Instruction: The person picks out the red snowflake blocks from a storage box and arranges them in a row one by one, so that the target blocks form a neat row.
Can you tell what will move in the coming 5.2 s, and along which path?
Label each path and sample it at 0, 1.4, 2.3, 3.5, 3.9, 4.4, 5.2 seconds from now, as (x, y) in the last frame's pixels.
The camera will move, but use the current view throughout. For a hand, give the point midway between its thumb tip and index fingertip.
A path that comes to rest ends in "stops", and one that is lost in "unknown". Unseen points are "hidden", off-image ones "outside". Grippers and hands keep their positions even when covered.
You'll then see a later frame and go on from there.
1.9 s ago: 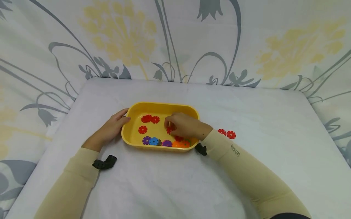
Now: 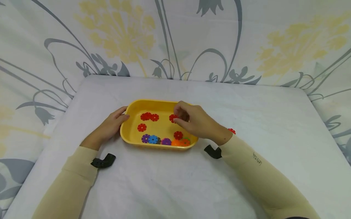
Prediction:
red snowflake block: (173, 118) (227, 106) (241, 129) (241, 133) stops
right hand: (176, 120) (231, 108) (242, 127) (241, 131) (234, 121) (200, 122) (181, 123)

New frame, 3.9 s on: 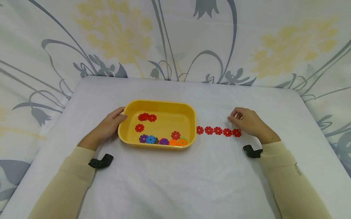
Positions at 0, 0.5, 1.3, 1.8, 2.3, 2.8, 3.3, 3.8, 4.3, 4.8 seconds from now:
right hand: (230, 121) (197, 122) (179, 123) (172, 125) (169, 124) (167, 127) (176, 138) stops

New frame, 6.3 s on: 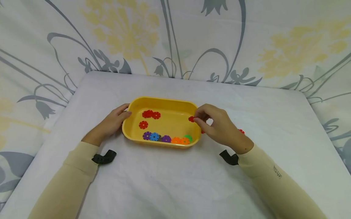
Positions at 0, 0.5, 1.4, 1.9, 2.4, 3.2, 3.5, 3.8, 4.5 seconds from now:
red snowflake block: (192, 119) (208, 113) (234, 114) (250, 124) (250, 134) stops
right hand: (196, 120) (213, 114) (236, 112) (251, 122) (249, 132) (187, 126) (175, 119) (153, 113) (146, 119)

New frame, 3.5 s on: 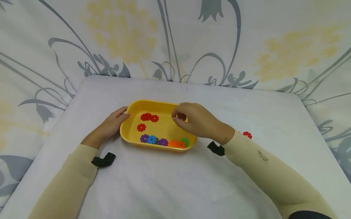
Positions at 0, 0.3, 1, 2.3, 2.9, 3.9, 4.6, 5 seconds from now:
red snowflake block: (148, 116) (148, 116) (146, 117) (152, 120) (156, 119) (158, 122) (172, 109) (219, 110)
right hand: (174, 121) (152, 116) (145, 121) (153, 123) (157, 121) (158, 125) (174, 109) (221, 110)

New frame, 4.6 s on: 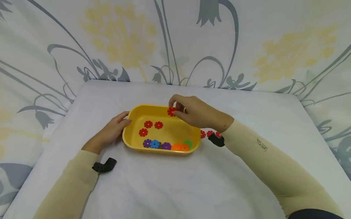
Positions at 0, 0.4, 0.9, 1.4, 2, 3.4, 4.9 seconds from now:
red snowflake block: (172, 112) (219, 113) (253, 124) (257, 134) stops
red snowflake block: (148, 124) (148, 124) (148, 124) (148, 124) (148, 124) (148, 124) (155, 127)
right hand: (174, 112) (221, 112) (254, 123) (256, 133) (248, 127) (150, 122) (156, 131)

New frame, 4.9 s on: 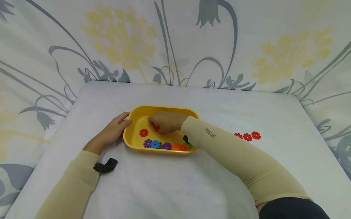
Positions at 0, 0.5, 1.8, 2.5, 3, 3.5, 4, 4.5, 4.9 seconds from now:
red snowflake block: (155, 127) (158, 110) (248, 110) (263, 132) (264, 135) (265, 138) stops
right hand: (157, 131) (157, 113) (248, 109) (262, 131) (263, 134) (257, 130) (209, 116) (159, 124) (145, 131)

